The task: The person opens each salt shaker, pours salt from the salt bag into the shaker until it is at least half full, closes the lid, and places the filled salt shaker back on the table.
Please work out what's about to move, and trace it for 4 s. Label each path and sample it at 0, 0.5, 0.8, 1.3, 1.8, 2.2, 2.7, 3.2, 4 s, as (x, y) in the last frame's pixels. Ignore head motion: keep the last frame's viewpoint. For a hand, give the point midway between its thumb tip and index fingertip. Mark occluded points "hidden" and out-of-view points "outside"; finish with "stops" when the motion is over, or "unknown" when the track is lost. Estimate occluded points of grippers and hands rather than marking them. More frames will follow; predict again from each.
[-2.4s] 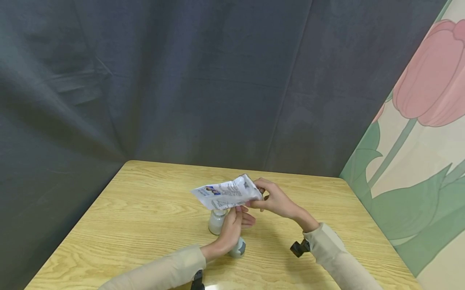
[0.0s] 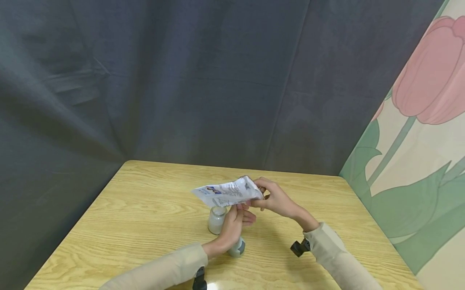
white printed salt bag: (230, 193) (230, 192) (230, 192) (229, 193) (229, 193) (229, 193) (230, 193) (233, 193) (242, 195)
right hand: (253, 196) (253, 196) (253, 196) (253, 197) (253, 197) (252, 197) (253, 197) (252, 198) (255, 206)

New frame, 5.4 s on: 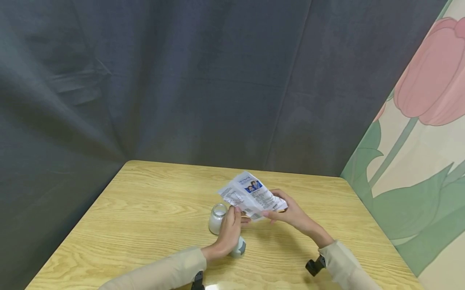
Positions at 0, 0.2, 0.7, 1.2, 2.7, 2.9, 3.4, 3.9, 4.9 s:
white printed salt bag: (251, 197) (254, 199) (260, 202) (270, 208) (273, 207) stops
left hand: (247, 209) (248, 208) (251, 208) (259, 210) (263, 214) (261, 213) (257, 208) (254, 201) (240, 194)
right hand: (270, 205) (272, 206) (274, 209) (278, 215) (282, 219) (283, 218) (292, 219) (291, 222) (253, 233)

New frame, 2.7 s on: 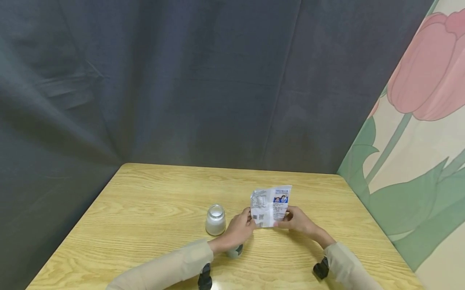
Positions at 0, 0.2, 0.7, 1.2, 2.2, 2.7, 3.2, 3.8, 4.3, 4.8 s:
blue-gray salt shaker lid: (235, 251) (235, 251) (235, 251) (235, 251) (235, 251) (235, 251) (233, 246) (234, 238) (234, 214) (219, 208)
left hand: (260, 213) (258, 212) (253, 208) (251, 201) (236, 194) (228, 200) (225, 212) stops
right hand: (279, 218) (280, 217) (289, 218) (288, 221) (250, 233) (240, 239) (236, 246) (238, 235) (236, 214) (225, 205)

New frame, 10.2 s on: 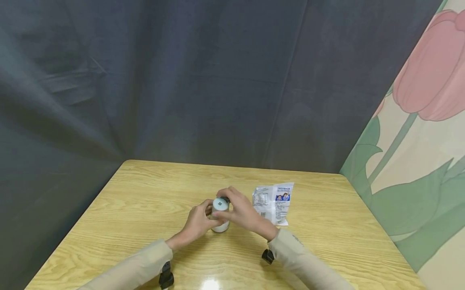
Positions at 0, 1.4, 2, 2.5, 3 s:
right hand: (220, 206) (225, 206) (227, 206) (227, 205) (235, 206)

